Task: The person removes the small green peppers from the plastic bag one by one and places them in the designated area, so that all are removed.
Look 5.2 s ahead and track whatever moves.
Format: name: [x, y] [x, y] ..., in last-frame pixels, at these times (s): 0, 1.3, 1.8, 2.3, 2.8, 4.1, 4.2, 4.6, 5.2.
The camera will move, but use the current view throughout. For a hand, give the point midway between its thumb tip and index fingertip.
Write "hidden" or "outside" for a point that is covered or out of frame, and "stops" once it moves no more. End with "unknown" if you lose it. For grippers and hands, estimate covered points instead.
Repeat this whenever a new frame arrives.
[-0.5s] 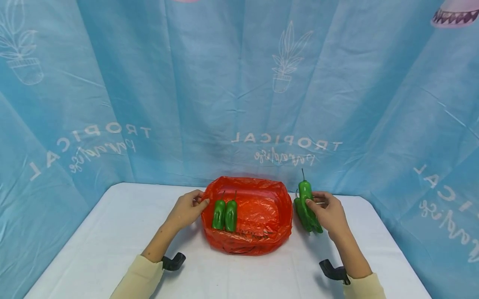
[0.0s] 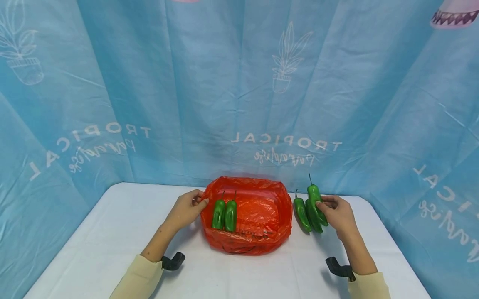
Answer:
green pepper: [316, 204] [324, 214] stops
right hand: [313, 200] [323, 213] [322, 213] [323, 213] [322, 212] [320, 202] [319, 201] [313, 198] [300, 199]

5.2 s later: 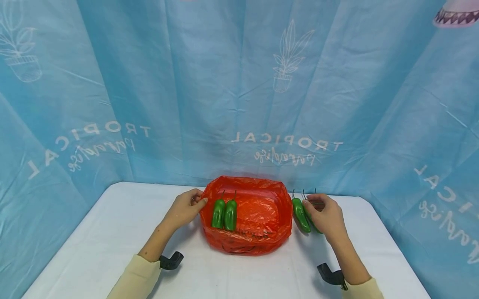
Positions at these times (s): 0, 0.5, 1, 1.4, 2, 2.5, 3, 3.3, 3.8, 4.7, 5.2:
right hand: [300, 199] [289, 200] [271, 203] [257, 203] [242, 205] [231, 208] [226, 207] [225, 208] [225, 210] [228, 216] [230, 213]

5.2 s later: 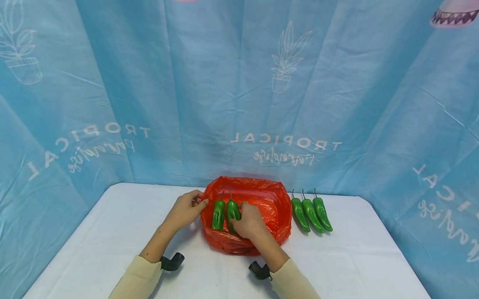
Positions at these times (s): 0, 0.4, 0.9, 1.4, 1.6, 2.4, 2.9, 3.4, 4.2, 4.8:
green pepper: [233, 214] [236, 213] [240, 210] [244, 205] [247, 204] [265, 205] [280, 207] [299, 208] [319, 206] [333, 209]
right hand: [230, 213] [232, 213] [236, 207] [240, 200] [243, 199] [262, 201] [277, 202] [296, 204] [316, 202] [331, 206]

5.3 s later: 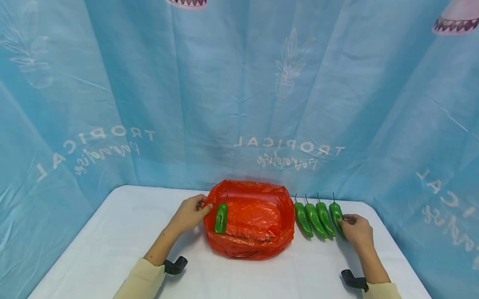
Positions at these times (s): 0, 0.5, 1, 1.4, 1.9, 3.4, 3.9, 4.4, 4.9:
right hand: [337, 217] [338, 219] [337, 220] [339, 218] [334, 211] [277, 209] [252, 211] [235, 215] [224, 216]

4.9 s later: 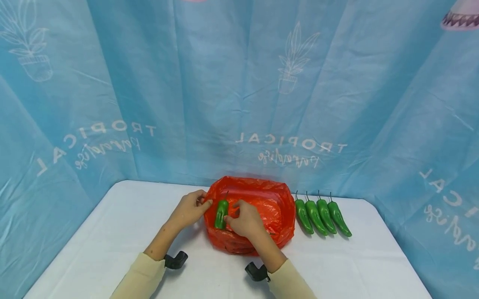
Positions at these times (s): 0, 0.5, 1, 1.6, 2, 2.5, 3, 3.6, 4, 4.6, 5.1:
green pepper: [222, 214] [222, 214] [221, 213] [222, 213] [224, 213] [227, 215] [232, 214] [239, 210] [243, 207] [254, 206] [269, 207]
right hand: [224, 212] [221, 209] [218, 214] [218, 215] [221, 218] [226, 221] [228, 215] [235, 208] [238, 205] [250, 203] [265, 203]

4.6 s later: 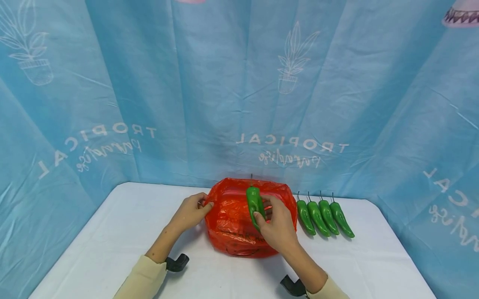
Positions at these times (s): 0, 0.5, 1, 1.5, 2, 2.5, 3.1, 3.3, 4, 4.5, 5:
green pepper: [255, 207] [270, 208] [289, 209] [304, 205] [320, 202] [330, 202] [342, 205] [346, 206] [351, 214] stops
right hand: [250, 204] [266, 204] [285, 207] [302, 200] [317, 197] [328, 198] [340, 200] [344, 203] [351, 213] [352, 216] [352, 219]

